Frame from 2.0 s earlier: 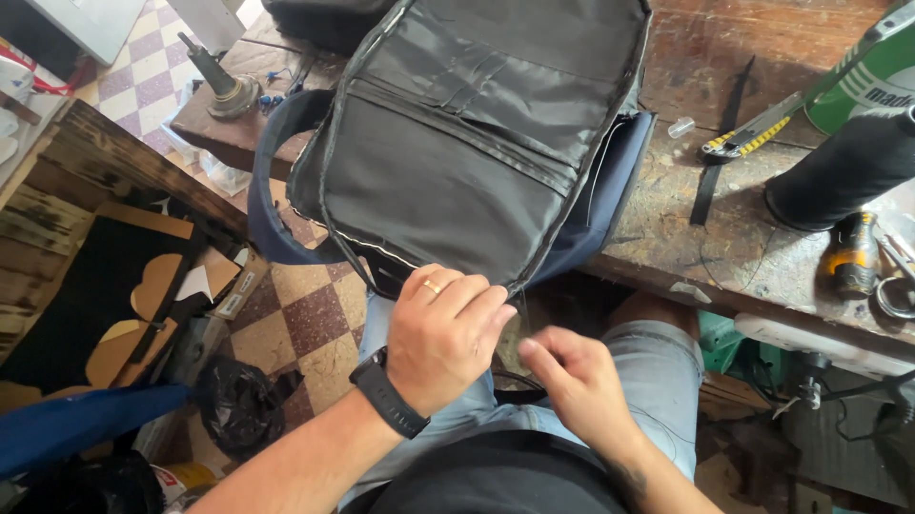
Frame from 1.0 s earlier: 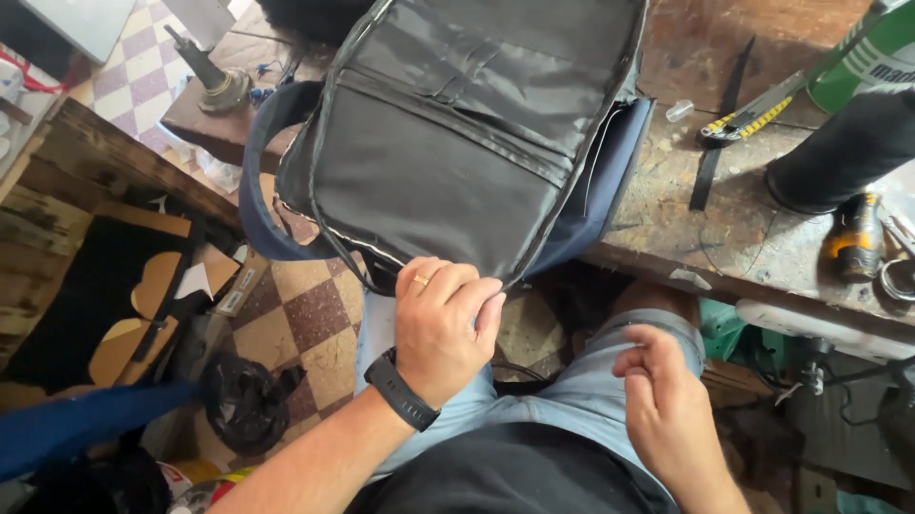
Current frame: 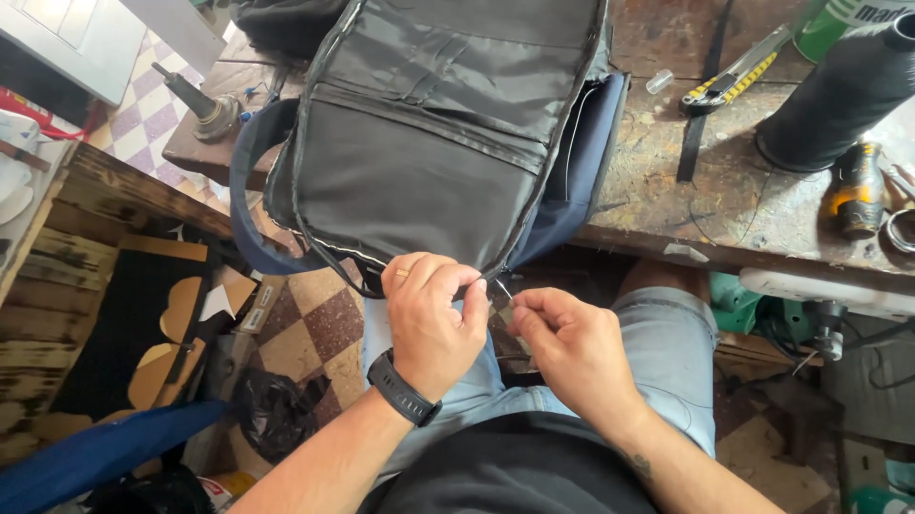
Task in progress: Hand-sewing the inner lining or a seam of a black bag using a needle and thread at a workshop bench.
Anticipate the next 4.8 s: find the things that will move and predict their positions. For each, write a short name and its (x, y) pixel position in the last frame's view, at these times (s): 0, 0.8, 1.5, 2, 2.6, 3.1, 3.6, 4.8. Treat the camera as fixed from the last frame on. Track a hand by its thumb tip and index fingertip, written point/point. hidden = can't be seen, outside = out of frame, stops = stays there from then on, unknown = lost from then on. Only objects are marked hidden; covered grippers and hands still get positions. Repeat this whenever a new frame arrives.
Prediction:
inside-out black and navy backpack: (436, 126) (429, 129) (423, 132) (413, 129) (374, 129) (367, 140) (357, 146) (334, 160)
sewing needle with thread: (505, 291) (504, 288) (500, 287) (496, 285) (514, 304) (511, 295) (473, 263) hidden
left hand: (477, 283)/(476, 285) (478, 283)/(476, 283) (482, 288)/(480, 285) (479, 291)/(479, 285) (451, 285)/(457, 292) (448, 286)/(453, 294) (438, 289)/(450, 297) (455, 284)/(463, 286)
right hand: (522, 312)/(509, 313) (525, 305)/(511, 302) (517, 302)/(506, 299) (504, 285)/(493, 289) (531, 323)/(517, 311) (526, 321)/(517, 315) (502, 294)/(500, 293) unknown

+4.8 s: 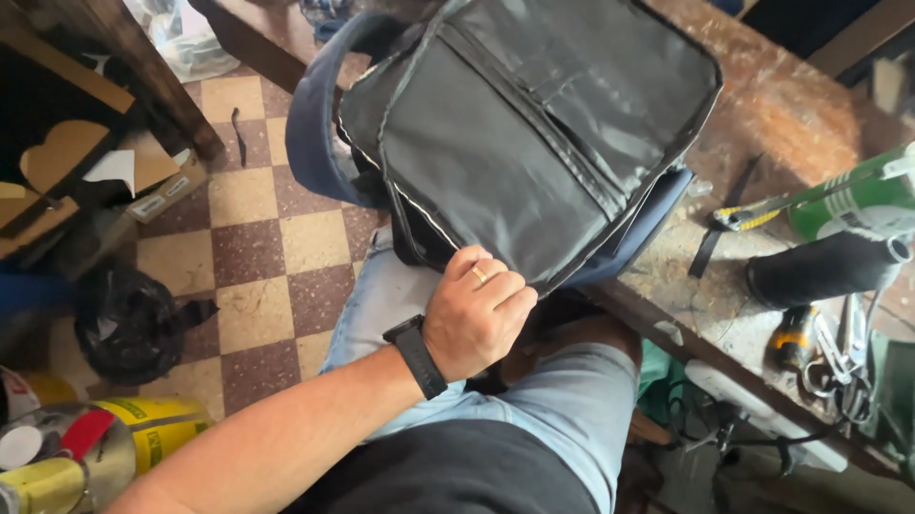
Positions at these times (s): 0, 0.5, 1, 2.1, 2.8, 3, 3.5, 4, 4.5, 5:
inside-out black and navy backpack: (518, 131) (552, 7) (644, 122) (644, 122) (644, 122) (585, 124) (603, 155) (636, 159) (572, 144) (559, 138)
left hand: (533, 294)/(528, 297) (613, 262)/(616, 224) outside unknown

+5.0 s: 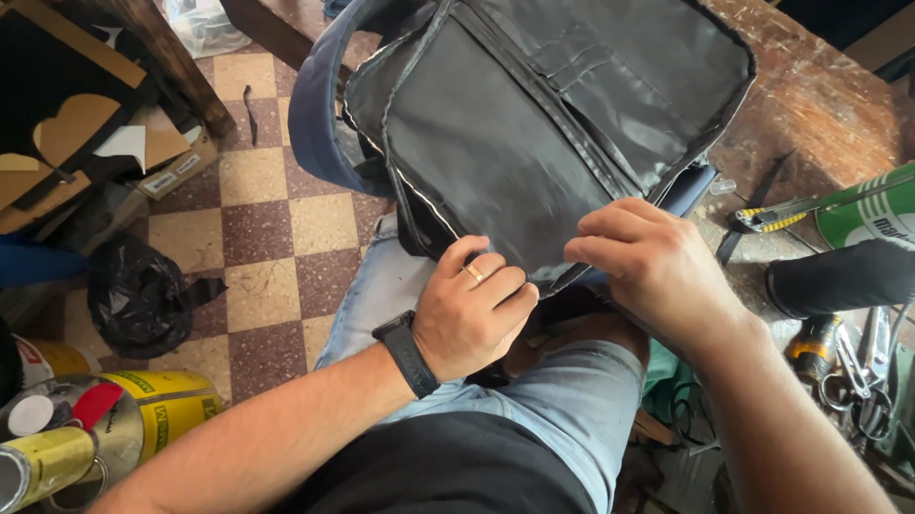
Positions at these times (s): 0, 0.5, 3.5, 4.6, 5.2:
inside-out black and navy backpack: (543, 114) (536, 117) (619, 172) (633, 161) (630, 158)
right hand: (614, 237)/(578, 257) (599, 239)/(574, 264) (646, 472)/(638, 455) (530, 328)/(514, 331) (529, 311)/(517, 307)

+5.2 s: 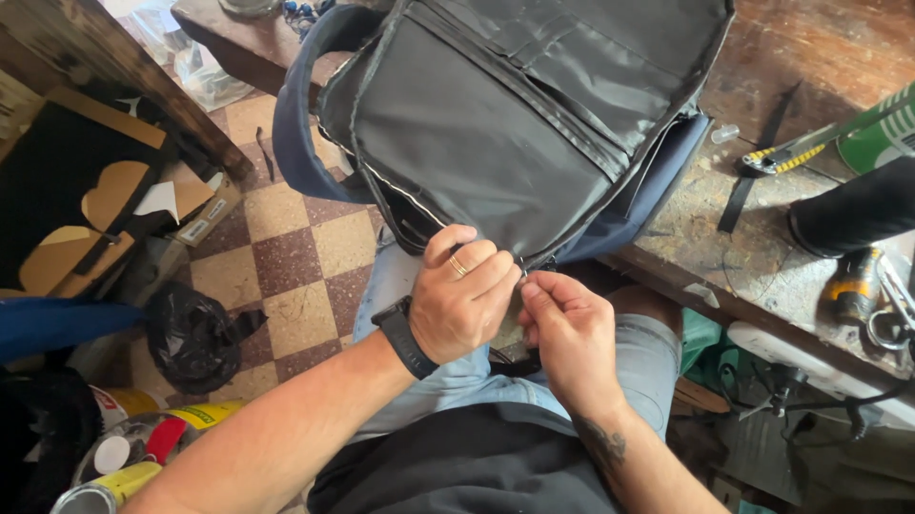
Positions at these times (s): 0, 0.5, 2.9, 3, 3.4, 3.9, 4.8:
inside-out black and navy backpack: (522, 97) (506, 100) (481, 111) (483, 112) (488, 110) (498, 111) (503, 108)
left hand: (518, 276)/(519, 274) (498, 270)/(509, 277) (465, 264)/(471, 246) (452, 258)/(447, 249) (433, 246)/(440, 264) (456, 258)/(458, 274) (476, 257)/(466, 252)
right hand: (530, 287)/(518, 286) (535, 314)/(521, 316) unknown

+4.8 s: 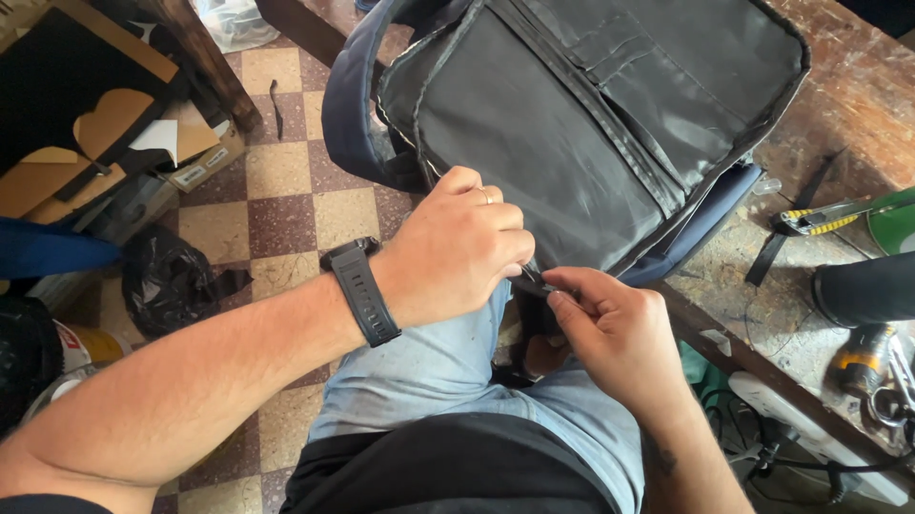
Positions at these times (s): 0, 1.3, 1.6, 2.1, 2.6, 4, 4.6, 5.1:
sewing needle with thread: (550, 288) (557, 283) (543, 306) (537, 303) hidden (587, 281) (572, 275) (566, 283)
left hand: (522, 264)/(513, 257) (507, 259)/(527, 253) (517, 246)/(528, 244) (524, 233)/(522, 227) (540, 257)/(524, 267) (543, 268)/(536, 284) (544, 265)/(539, 280) (548, 256)/(547, 272)
right hand: (558, 299)/(551, 281) (548, 294)/(551, 283) (547, 295)/(551, 289) (552, 292)/(555, 290) (551, 293)/(554, 291) (643, 258)/(603, 266) (642, 253)/(584, 260) (623, 257)/(572, 271)

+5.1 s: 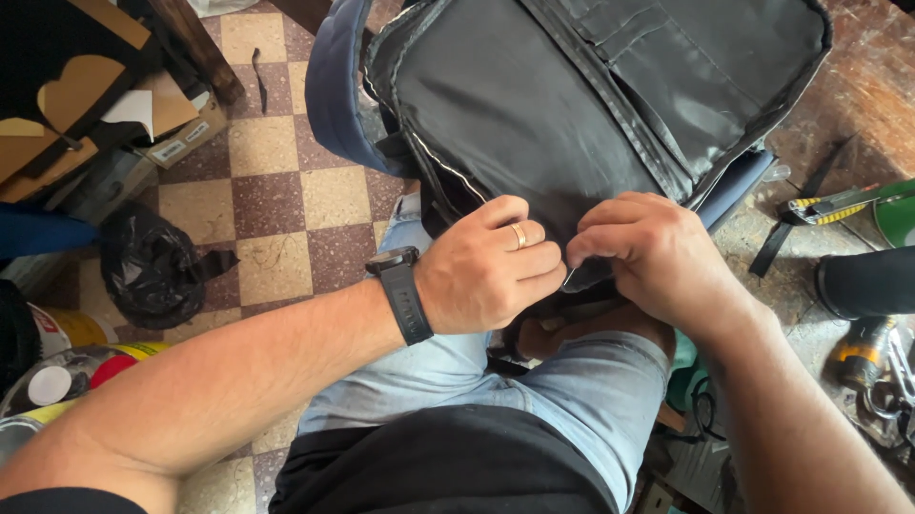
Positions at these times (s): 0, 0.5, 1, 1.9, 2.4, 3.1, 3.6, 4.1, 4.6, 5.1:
sewing needle with thread: (568, 277) (566, 283) (544, 305) hidden hidden hidden (552, 298) (553, 298) (556, 282) (555, 286)
left hand: (553, 253)/(549, 268) (557, 248)/(544, 269) (549, 244)/(545, 263) (562, 259)/(547, 260) (561, 260)/(551, 258) (552, 253)/(541, 268) (545, 254)/(539, 268) (546, 253)/(540, 267) (535, 256)/(533, 276) (528, 261)/(533, 275)
right hand: (629, 250)/(574, 264) (620, 240)/(591, 248) (579, 267)/(575, 257) (721, 495)/(707, 485) unknown

